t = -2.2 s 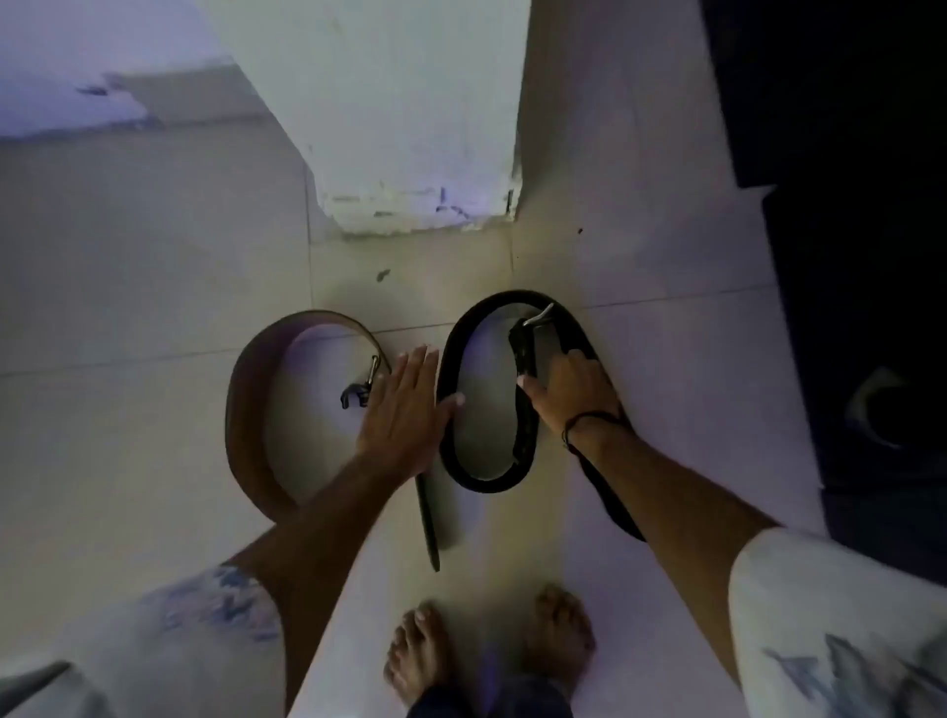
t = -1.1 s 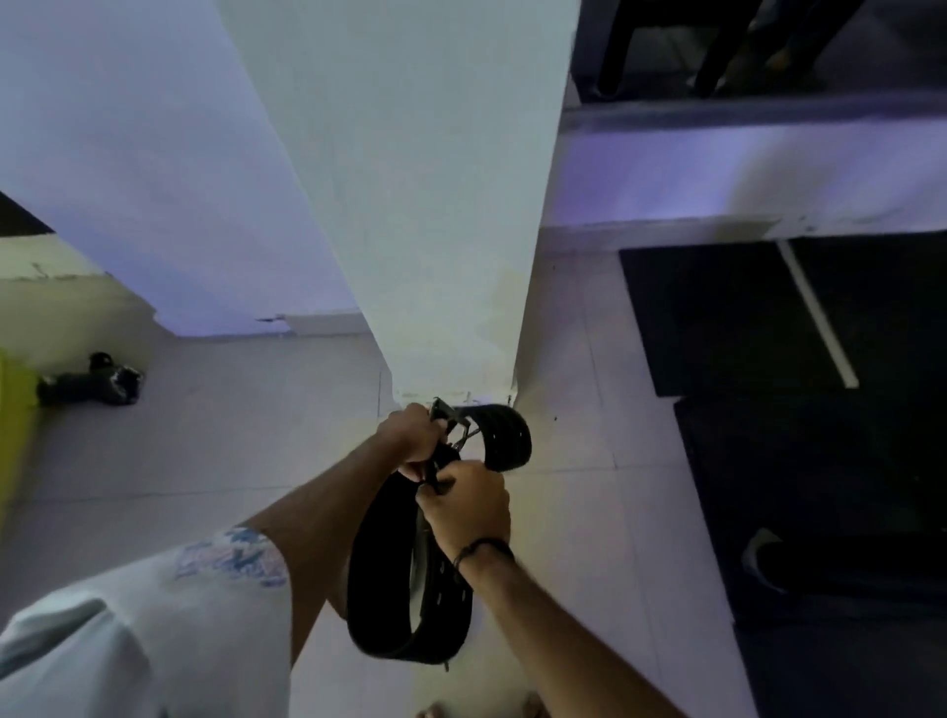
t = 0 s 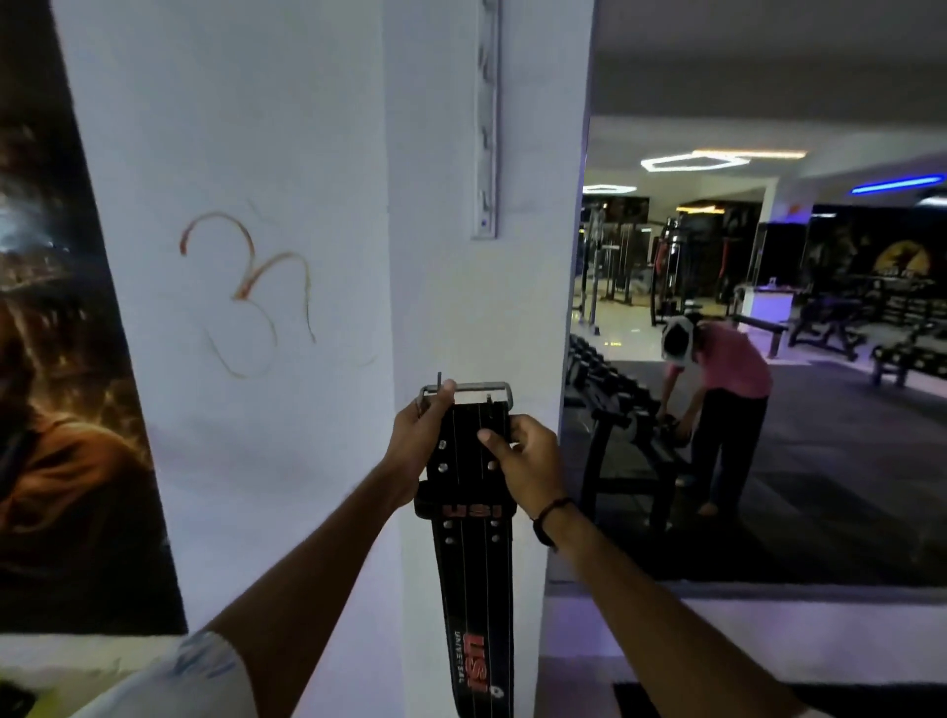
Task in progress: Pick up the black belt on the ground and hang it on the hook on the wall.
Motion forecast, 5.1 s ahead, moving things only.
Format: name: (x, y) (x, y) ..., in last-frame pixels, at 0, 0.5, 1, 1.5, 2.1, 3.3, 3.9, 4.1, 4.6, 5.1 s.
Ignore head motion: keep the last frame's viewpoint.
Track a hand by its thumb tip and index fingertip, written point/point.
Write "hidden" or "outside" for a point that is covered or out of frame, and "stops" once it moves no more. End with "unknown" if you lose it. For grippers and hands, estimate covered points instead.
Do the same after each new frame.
black USI weightlifting belt: (476, 600) (432, 490) (410, 505) (432, 456) (406, 474) (445, 462) (443, 438) (457, 429) (460, 452) (460, 459)
left hand: (454, 382)/(463, 409) (428, 117)/(444, 168) (446, 98)/(443, 153) outside/(429, 55) (418, 49)/(401, 121) (388, 266)/(405, 275) (414, 280)/(421, 289) (429, 426)/(432, 446) (402, 163)/(402, 132) (434, 229)/(450, 171)
right hand: (479, 429)/(487, 430) (463, 178)/(477, 207) (465, 342)/(481, 314) (444, 293)/(475, 315) (431, 422)/(450, 415) (480, 132)/(477, 174) (512, 108)/(501, 150) (505, 98)/(497, 141) (493, 149)/(481, 162) (490, 164)/(525, 171)

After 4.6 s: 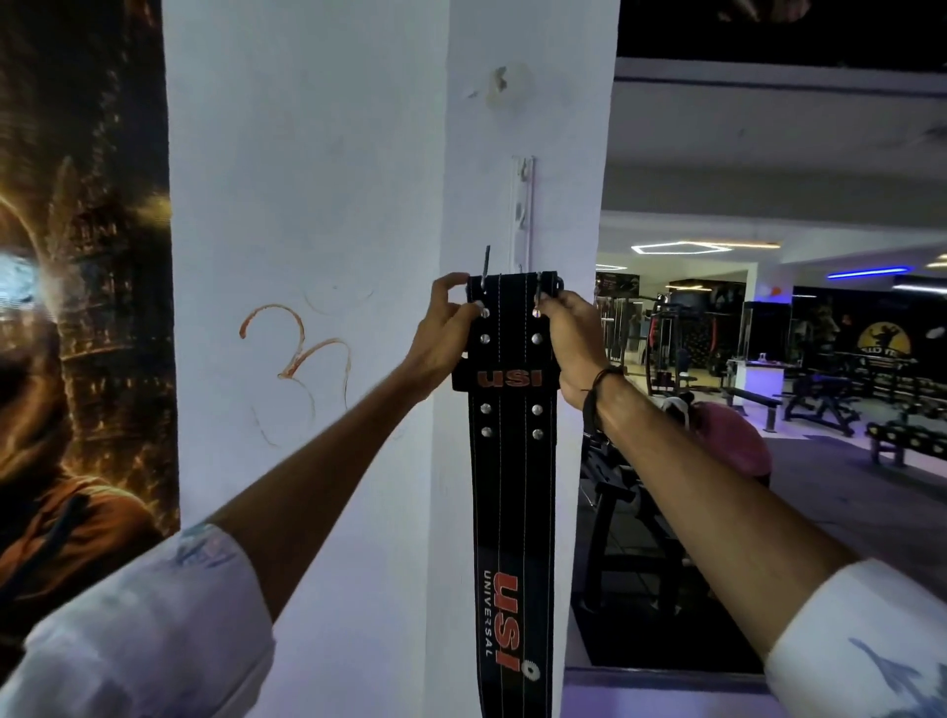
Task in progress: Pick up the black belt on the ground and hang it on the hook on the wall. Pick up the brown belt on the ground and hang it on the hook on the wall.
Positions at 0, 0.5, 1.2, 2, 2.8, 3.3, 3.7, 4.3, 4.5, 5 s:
black USI weightlifting belt: (512, 533) (517, 514) (514, 425) (517, 439) (512, 493) stops
left hand: (474, 306)/(471, 281) (490, 348)/(502, 304) (492, 352)/(498, 317) (493, 321)/(492, 345) (456, 538)/(435, 510) outside outside outside outside outside
right hand: (539, 296)/(530, 305) (537, 307)/(560, 307) (534, 310)/(542, 333) (532, 323)/(530, 344) (482, 541)/(489, 513) outside outside outside outside outside

